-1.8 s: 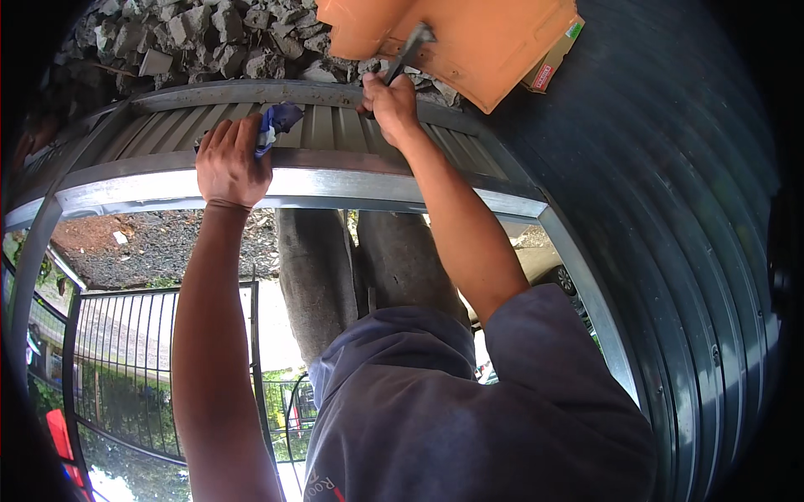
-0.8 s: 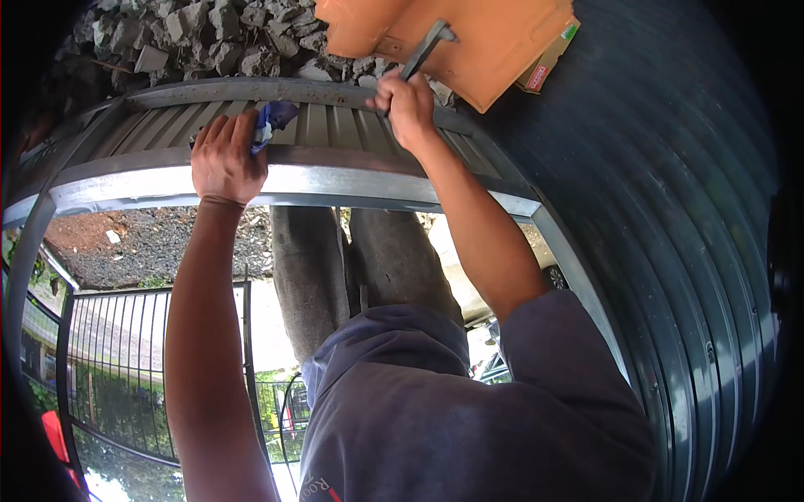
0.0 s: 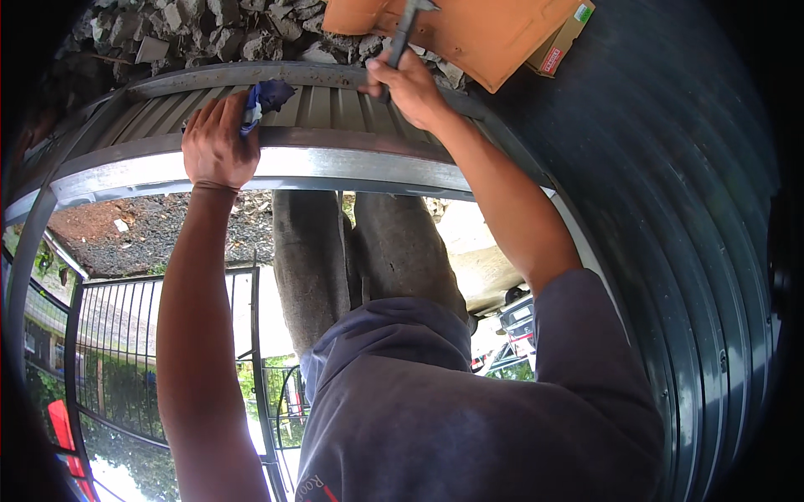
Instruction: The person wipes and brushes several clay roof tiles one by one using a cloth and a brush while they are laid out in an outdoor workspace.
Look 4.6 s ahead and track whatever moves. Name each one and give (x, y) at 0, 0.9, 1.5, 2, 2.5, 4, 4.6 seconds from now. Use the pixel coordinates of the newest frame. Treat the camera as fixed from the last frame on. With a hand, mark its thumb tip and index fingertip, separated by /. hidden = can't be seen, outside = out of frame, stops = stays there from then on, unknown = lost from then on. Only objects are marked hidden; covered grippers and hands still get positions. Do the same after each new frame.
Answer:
blue and white cloth: (264, 102) (260, 105) (266, 103) (265, 101) (267, 107) (263, 101) (308, 103)
dark-handled metal brush tool: (403, 33) (419, 39) (440, 41) (430, 27) (402, 29) (367, 32) (549, 155)
left hand: (247, 118)/(246, 87) (249, 120)/(246, 93) (250, 119)/(247, 91) (252, 120)/(249, 95) (254, 122)/(252, 94) (250, 121)/(247, 96) (273, 126)/(272, 99)
right hand: (367, 66)/(371, 71) (386, 65)/(394, 75) (428, 42)/(416, 50) (419, 37)/(390, 54) (409, 36)/(387, 64) (391, 44)/(369, 70) (535, 132)/(546, 133)

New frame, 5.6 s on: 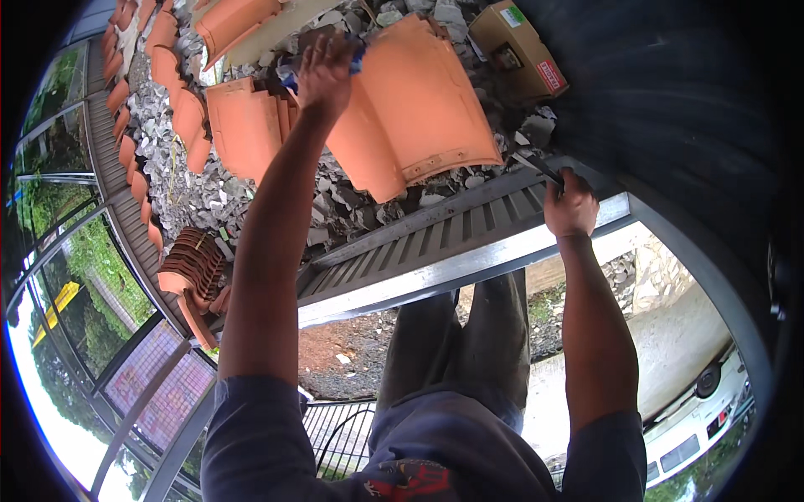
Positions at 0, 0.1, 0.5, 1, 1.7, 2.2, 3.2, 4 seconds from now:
blue and white cloth: (329, 65) (334, 89) (373, 124) (394, 148) (459, 100) (386, 175) (416, 187) (440, 212)
dark-handled metal brush tool: (539, 168) (530, 167) (523, 166) (519, 166) (538, 158) (526, 154) (525, 156) (533, 160)
left hand: (341, 62)/(345, 44) (370, 104)/(380, 86) (372, 97)/(360, 90) (408, 168)/(418, 148) (469, 110)/(476, 83) (398, 197)/(397, 191) (418, 189)/(407, 181) (429, 201)/(429, 188)
right hand: (553, 181)/(560, 178) (550, 183)/(558, 180) (545, 182)/(552, 178) (548, 182)/(557, 180) (556, 183)/(566, 162) (553, 179)/(559, 167) stops

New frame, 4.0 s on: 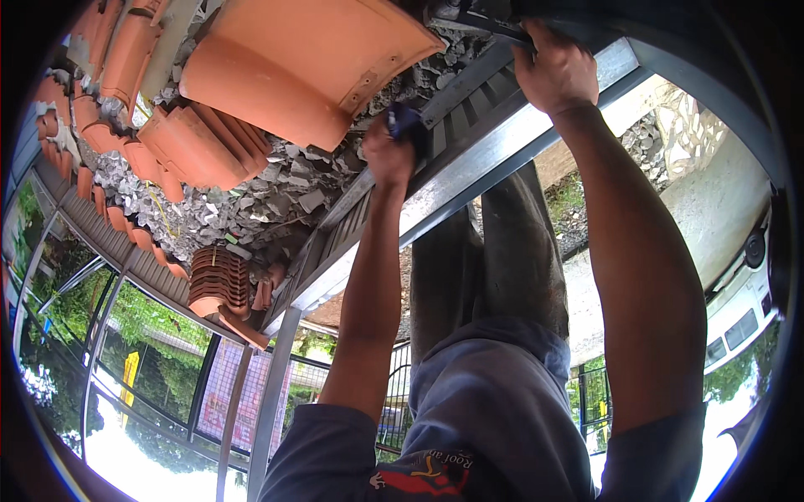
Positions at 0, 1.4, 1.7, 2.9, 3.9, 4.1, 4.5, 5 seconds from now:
blue and white cloth: (406, 127) outside (406, 29) (395, 163) (392, 178) (399, 123) (401, 143) (391, 144)
dark-handled metal brush tool: (487, 25) (483, 30) (493, 36) outside (296, 65) outside outside (245, 43)
orange clay roof tile: (304, 60) (304, 60) (304, 60) (304, 60) (304, 60) outside (344, 6) (263, 79)
left hand: (388, 121)/(381, 105) outside (418, 39)/(413, 19) (407, 183)/(381, 166) (411, 190)/(379, 180) (413, 148)/(390, 140) (419, 162)/(392, 153) (415, 161)/(390, 153)
right hand: (520, 41)/(524, 22) (513, 43)/(520, 32) (525, 50)/(531, 39) (372, 13)/outside (302, 57)/(310, 41) outside outside (280, 46)/(283, 30)

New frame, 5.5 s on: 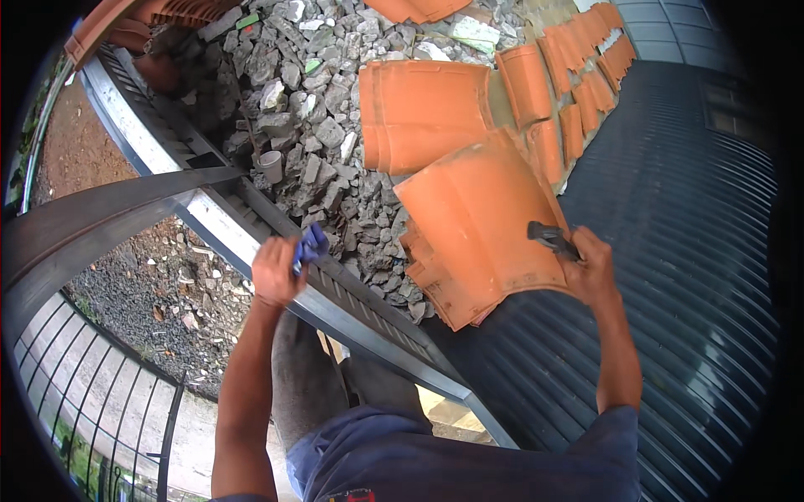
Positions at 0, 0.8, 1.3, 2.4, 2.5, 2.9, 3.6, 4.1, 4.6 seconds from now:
blue and white cloth: (310, 246) (277, 206) (282, 207) (245, 195) (248, 194) (487, 215) (491, 266) (416, 320) (404, 319)
dark-handled metal brush tool: (554, 240) (477, 50) (432, 148) (435, 348) (438, 350) (438, 346) (444, 339) stops
orange clay roof tile: (485, 226) (436, 110) (440, 109) (448, 124) stops
left hand: (305, 260)/(299, 240) (271, 224)/(266, 202) (276, 230)/(270, 205) (241, 194)/(230, 180) (243, 191)/(233, 173) (479, 219)/(491, 213) (481, 263)/(497, 268) (424, 297)/(439, 299) (402, 307)/(419, 311)
right hand: (563, 251)/(575, 251) (485, 54)/(479, 52) (446, 150)/(453, 140) (431, 357)/(434, 357) (434, 357)/(439, 357) (435, 359)/(442, 357) (436, 354)/(440, 357) stops

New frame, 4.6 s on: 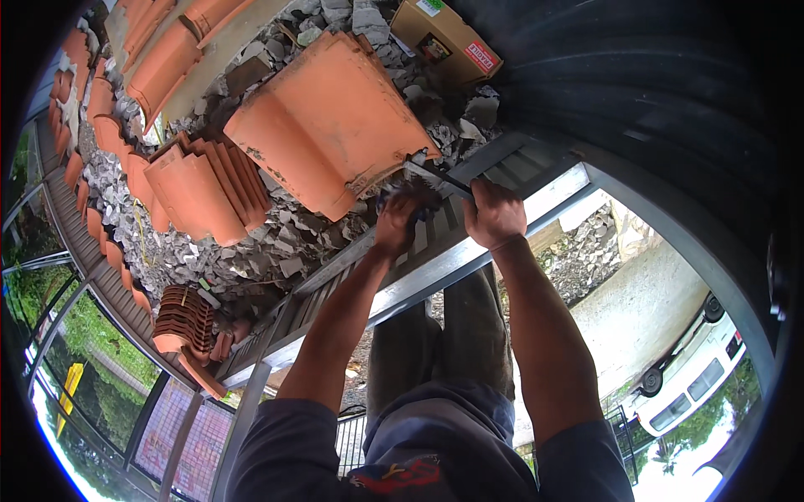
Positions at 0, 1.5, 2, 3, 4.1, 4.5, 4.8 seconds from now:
blue and white cloth: (418, 208) (344, 219) (307, 155) (375, 151) (397, 131) (377, 164) (357, 234)
dark-handled metal brush tool: (441, 176) (457, 175) (461, 168) (450, 173) (469, 166) (462, 163) (462, 166)
left hand: (401, 208)/(413, 185) (327, 215)/(319, 199) (335, 165)/(334, 146) (346, 151)/(342, 131) (416, 141)/(407, 122) (388, 181)/(395, 162) (362, 218)/(353, 216)
right hand: (466, 198)/(475, 193) (476, 195)/(482, 182) (474, 193)/(479, 182) (469, 196)/(477, 189) (477, 185)/(485, 178) stops

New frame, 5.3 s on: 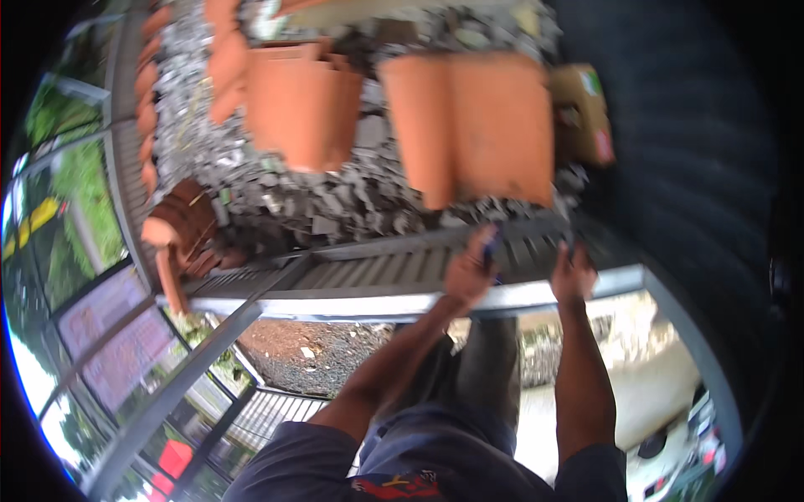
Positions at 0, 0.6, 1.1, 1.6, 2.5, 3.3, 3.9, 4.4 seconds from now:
blue and white cloth: (490, 248) (537, 223) (523, 200) (505, 182) (486, 199) (487, 201) (513, 212) (519, 241)
dark-handled metal brush tool: (567, 231) (556, 226) (546, 221) (366, 283) (306, 289) hidden hidden (308, 281)
left hand: (492, 262)/(490, 230) (564, 239)/(555, 239) (539, 242)/(538, 237) (372, 292)/(366, 293) (321, 296)/(320, 304) (324, 285)/(322, 292) (330, 284)/(329, 292) (328, 289)/(326, 298)
right hand: (562, 245)/(572, 239) (547, 249)/(553, 233) (570, 210)/(553, 206) (510, 182)/(516, 167) (490, 193)/(476, 175) (499, 200)/(482, 192) (503, 196)/(488, 184) (518, 241)/(512, 229)

